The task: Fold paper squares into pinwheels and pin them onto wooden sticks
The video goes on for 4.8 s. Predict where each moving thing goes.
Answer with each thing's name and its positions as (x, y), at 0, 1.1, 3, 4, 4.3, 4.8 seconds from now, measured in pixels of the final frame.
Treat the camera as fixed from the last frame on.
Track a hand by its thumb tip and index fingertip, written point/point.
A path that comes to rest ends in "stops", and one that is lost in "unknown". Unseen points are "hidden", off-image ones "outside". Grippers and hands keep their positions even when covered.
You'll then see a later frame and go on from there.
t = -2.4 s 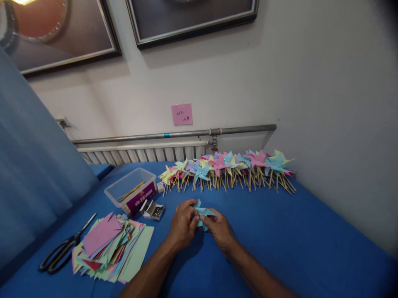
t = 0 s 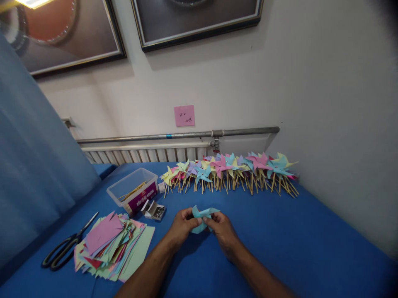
light blue paper pinwheel: (203, 218) (203, 216) (207, 216) (209, 210) stops
thin wooden stick: hidden hidden (137, 165) (199, 205) (198, 214) hidden
left hand: (205, 218)/(204, 218) (200, 212)/(199, 218) (139, 175)/(140, 176) (198, 208)/(196, 213) (202, 215)/(200, 218) (202, 217)/(201, 222)
right hand: (201, 215)/(203, 216) (203, 213)/(205, 214) (208, 212)/(209, 214) (211, 207)/(215, 211) stops

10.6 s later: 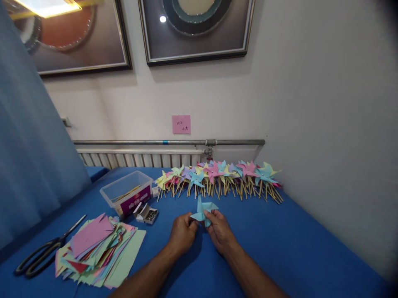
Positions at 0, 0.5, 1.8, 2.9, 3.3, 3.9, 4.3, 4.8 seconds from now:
light blue paper pinwheel: (203, 211) (204, 212) (211, 208) (205, 194) (207, 194) (205, 194) (217, 189) (235, 170)
thin wooden stick: hidden hidden (199, 220) (201, 208) (201, 209) (201, 209) (218, 204) (236, 182)
left hand: (196, 221)/(198, 226) (196, 221)/(200, 225) (193, 225)/(195, 227) (196, 219)/(197, 225) (195, 220)/(195, 225) (196, 219)/(197, 225) (201, 225)/(201, 230) (202, 230)/(204, 235)
right hand: (203, 209)/(206, 211) (204, 209)/(207, 212) (211, 205)/(214, 209) (197, 212)/(199, 219) (198, 213)/(199, 219) (199, 215)/(199, 219) (219, 209)/(217, 213) (239, 185)/(235, 188)

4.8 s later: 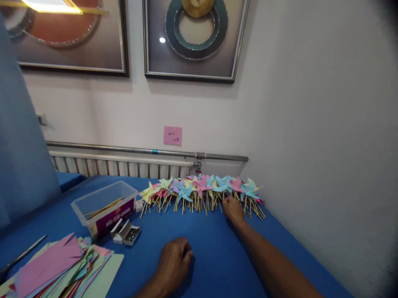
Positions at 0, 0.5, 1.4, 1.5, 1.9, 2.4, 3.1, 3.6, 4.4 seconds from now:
pink paper square: (48, 265) (48, 265) (48, 265) (48, 265) (48, 265) (47, 265) (52, 264) (164, 236) (182, 238)
left hand: (188, 251)/(190, 256) (188, 251)/(191, 257) (173, 235)/(175, 239) (172, 233)/(175, 237) outside (30, 277)/(31, 268) (28, 266)/(34, 260) (159, 223)/(154, 229) (178, 223)/(172, 230)
right hand: (225, 200)/(222, 203) (224, 204)/(222, 205) (179, 243)/(180, 256) (179, 242)/(181, 255) (179, 241)/(181, 254) (178, 241)/(182, 255) (177, 241)/(182, 255) (186, 230)/(174, 238) (186, 230)/(182, 235)

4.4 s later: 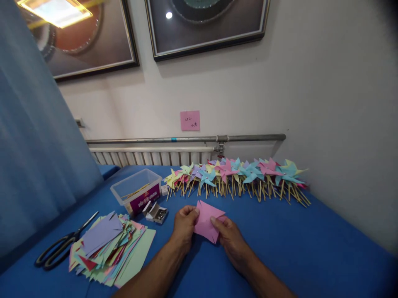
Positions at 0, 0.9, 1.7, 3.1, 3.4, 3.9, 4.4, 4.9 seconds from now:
pink paper square: (208, 221) (213, 222) (215, 224) (208, 225) (211, 227) stops
left hand: (202, 207)/(197, 213) (205, 212)/(201, 215) (201, 218)/(208, 221) (209, 219)/(199, 222) (211, 222)/(201, 225) (208, 226)/(202, 225) (209, 223)/(202, 225) (210, 218)/(202, 224)

